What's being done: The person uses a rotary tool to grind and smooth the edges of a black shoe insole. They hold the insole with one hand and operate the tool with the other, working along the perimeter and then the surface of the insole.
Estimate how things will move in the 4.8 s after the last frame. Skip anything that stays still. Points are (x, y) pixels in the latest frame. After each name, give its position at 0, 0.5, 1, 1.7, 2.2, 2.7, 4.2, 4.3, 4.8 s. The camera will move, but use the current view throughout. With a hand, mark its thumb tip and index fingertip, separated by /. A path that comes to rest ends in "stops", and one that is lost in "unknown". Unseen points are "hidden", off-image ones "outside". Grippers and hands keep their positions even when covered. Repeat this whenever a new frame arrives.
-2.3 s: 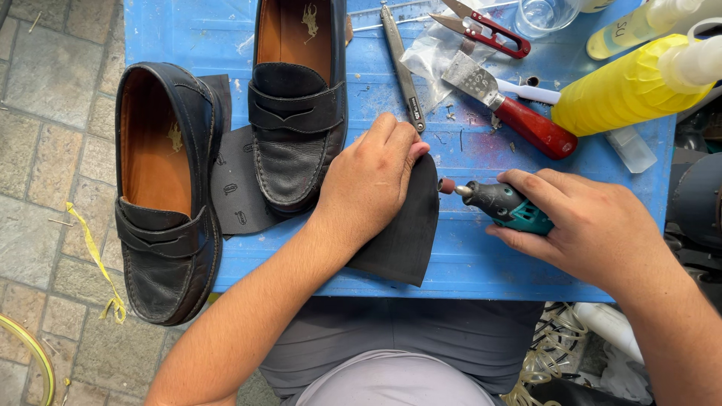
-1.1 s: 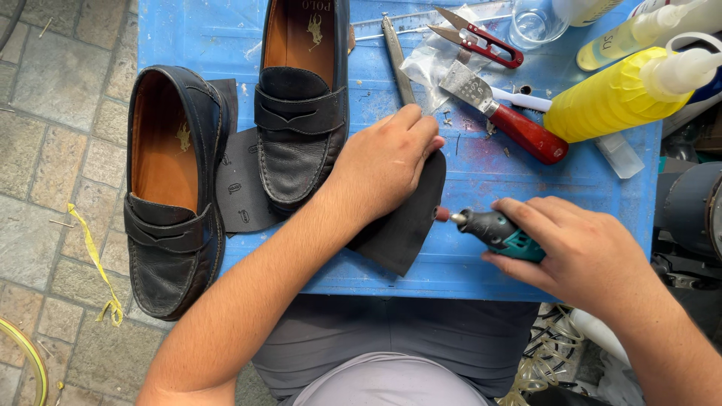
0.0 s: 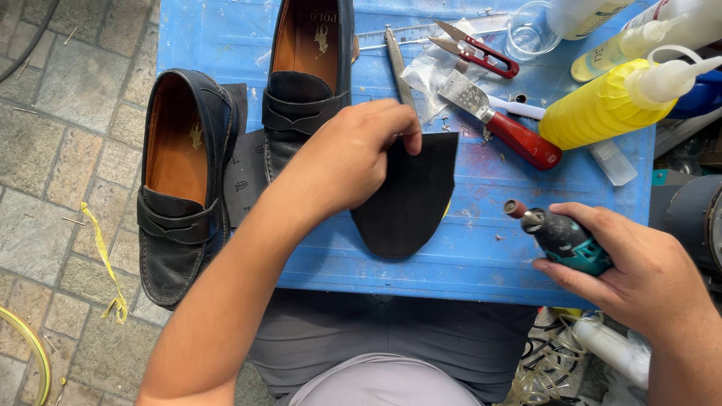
black shoe insole piece: (406, 194) (416, 196) (423, 188) (439, 174) (433, 151) (437, 157) (425, 139) stops
teal and black rotary tool: (567, 241) (495, 227) (512, 241) (509, 258) (515, 272) (508, 287) (500, 182) (498, 181) (487, 201)
left hand: (382, 138)/(408, 135) (450, 151)/(430, 134) (435, 153)/(419, 93) (408, 119)/(423, 132) (418, 120)/(435, 125) (406, 99)/(479, 125) (425, 57)/(441, 108) (428, 61)/(437, 112) (425, 57)/(430, 108)
right hand: (541, 267)/(558, 204) (473, 258)/(480, 193) (501, 268)/(497, 215) (507, 279)/(494, 218) (519, 300)/(500, 240) (509, 317)/(491, 252) (487, 207)/(501, 159) (486, 209)/(499, 157) (480, 225)/(483, 179)

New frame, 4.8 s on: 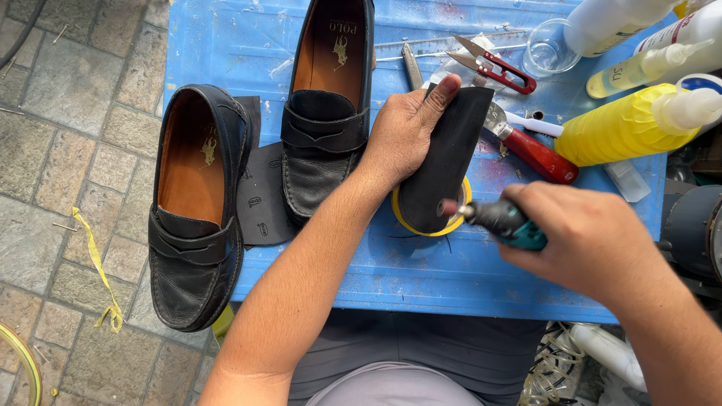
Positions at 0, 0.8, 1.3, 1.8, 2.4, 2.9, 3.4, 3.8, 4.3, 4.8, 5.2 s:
teal and black rotary tool: (513, 223) (506, 244) (506, 238) (504, 239) (502, 236) (503, 235) (503, 236) (504, 220) (510, 206) (514, 203) (507, 220)
left hand: (456, 79)/(452, 127) (451, 83)/(449, 130) (454, 83)/(439, 129) (455, 84)/(439, 125) (457, 86)/(442, 121) (459, 91)/(444, 125) stops
right hand: (504, 246)/(510, 202) (502, 265)/(496, 217) (498, 257)/(496, 212) (497, 264)/(494, 212) (495, 259)/(494, 212) (496, 255)/(497, 210) (496, 261)/(494, 212) (498, 243)/(505, 199) (500, 233)/(515, 188) (508, 227)/(520, 176) (507, 244)/(514, 199)

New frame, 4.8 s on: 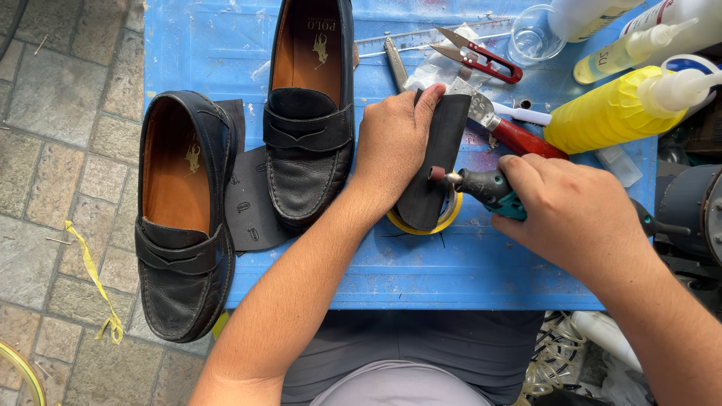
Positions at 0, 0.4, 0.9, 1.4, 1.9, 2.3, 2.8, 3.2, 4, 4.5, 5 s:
teal and black rotary tool: (504, 195) (498, 213) (503, 206) (505, 204) (506, 203) (501, 207) (502, 203) (501, 203) (495, 230) (508, 239) (571, 248)
left hand: (440, 87)/(427, 124) (439, 87)/(429, 123) (440, 85)/(427, 117) (441, 87)/(426, 118) (441, 88)/(427, 118) (441, 88)/(427, 120) (442, 89)/(428, 118) (442, 91)/(429, 122) (439, 88)/(427, 121) (443, 89)/(427, 128) (415, 76)/(447, 103)
right hand: (500, 220)/(509, 168) (499, 237)/(503, 191) (501, 231)/(510, 182) (505, 230)/(511, 177) (505, 228)/(511, 177) (503, 231)/(507, 183) (505, 228)/(509, 181) (499, 230)/(505, 178) (491, 253)/(489, 203) (501, 264)/(497, 212) (548, 268)/(550, 209)

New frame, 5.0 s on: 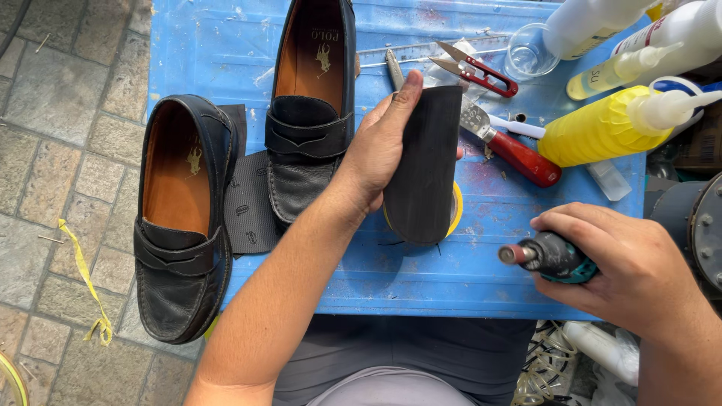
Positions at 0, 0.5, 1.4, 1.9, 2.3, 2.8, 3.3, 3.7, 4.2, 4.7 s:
teal and black rotary tool: (562, 258) (544, 244) (495, 217) (479, 237) (489, 217) (489, 224) (479, 240) (477, 248) (482, 243) (485, 246)
left hand: (415, 88)/(445, 115) (424, 140)/(452, 122) (413, 87)/(440, 125) (429, 91)/(438, 127) (429, 89)/(437, 124) (422, 82)/(437, 121) (429, 84)/(437, 121) (429, 85)/(437, 121) (445, 96)/(442, 128) (454, 100)/(448, 132)
right hand: (540, 278)/(543, 220) (511, 272)/(531, 211) (469, 245)/(494, 187) (460, 258)/(479, 207) (475, 242)/(493, 188) (471, 249)/(492, 198) (458, 262)/(475, 213) (460, 272)/(473, 220) (462, 264)/(475, 213) (463, 265)/(480, 217)

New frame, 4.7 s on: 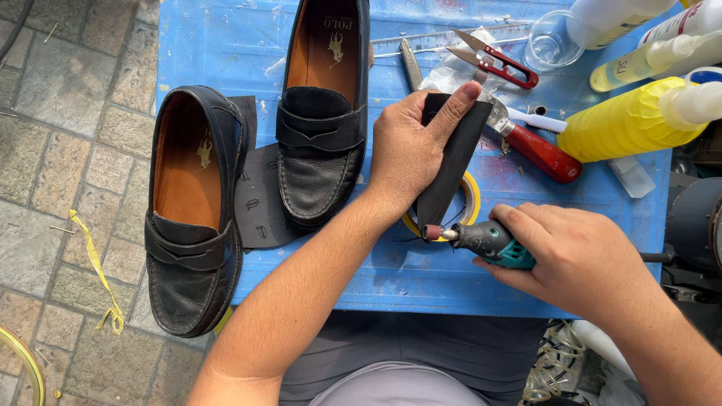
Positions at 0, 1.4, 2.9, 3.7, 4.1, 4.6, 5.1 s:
teal and black rotary tool: (503, 245) (521, 255) (537, 212) (522, 219) (501, 237) (504, 239) (509, 231)
left hand: (475, 92)/(466, 126) (469, 96)/(457, 117) (469, 100)/(470, 118) (463, 96)/(466, 105) (464, 96)/(467, 99) (467, 99)/(470, 100) (473, 105)/(474, 101)
right hand: (479, 264)/(498, 214) (496, 275)/(509, 227) (503, 245)/(537, 183) (495, 250)/(525, 191) (477, 267)/(501, 210) (482, 268)/(500, 204) (487, 262)/(505, 197)

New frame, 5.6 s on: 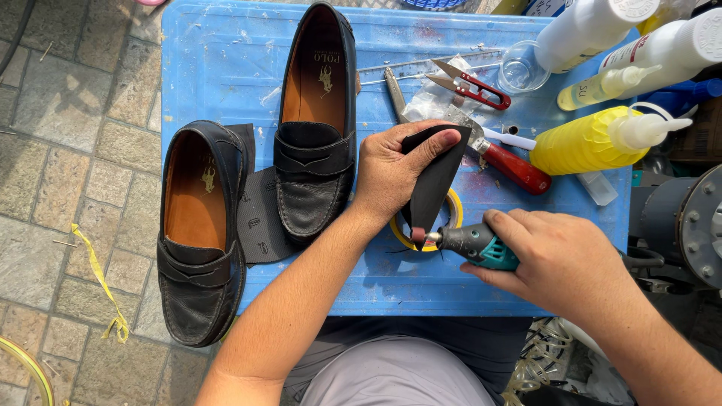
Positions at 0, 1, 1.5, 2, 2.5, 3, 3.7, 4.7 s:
teal and black rotary tool: (486, 246) (485, 248) (487, 248) (487, 246) (489, 240) (496, 229) (496, 235) (488, 251)
left hand: (454, 139)/(455, 129) (454, 139)/(457, 126) (445, 132)/(446, 116) (438, 133)/(441, 117) (453, 142)/(454, 122) (456, 144)/(458, 125) (459, 149)/(461, 132) (444, 140)/(450, 123)
right hand: (466, 273)/(486, 221) (464, 272)/(485, 221) (468, 270)/(492, 223) (465, 270)/(486, 220) (468, 264)/(489, 212) (476, 254)/(507, 202) (474, 257)/(502, 210) (469, 275)/(488, 226)

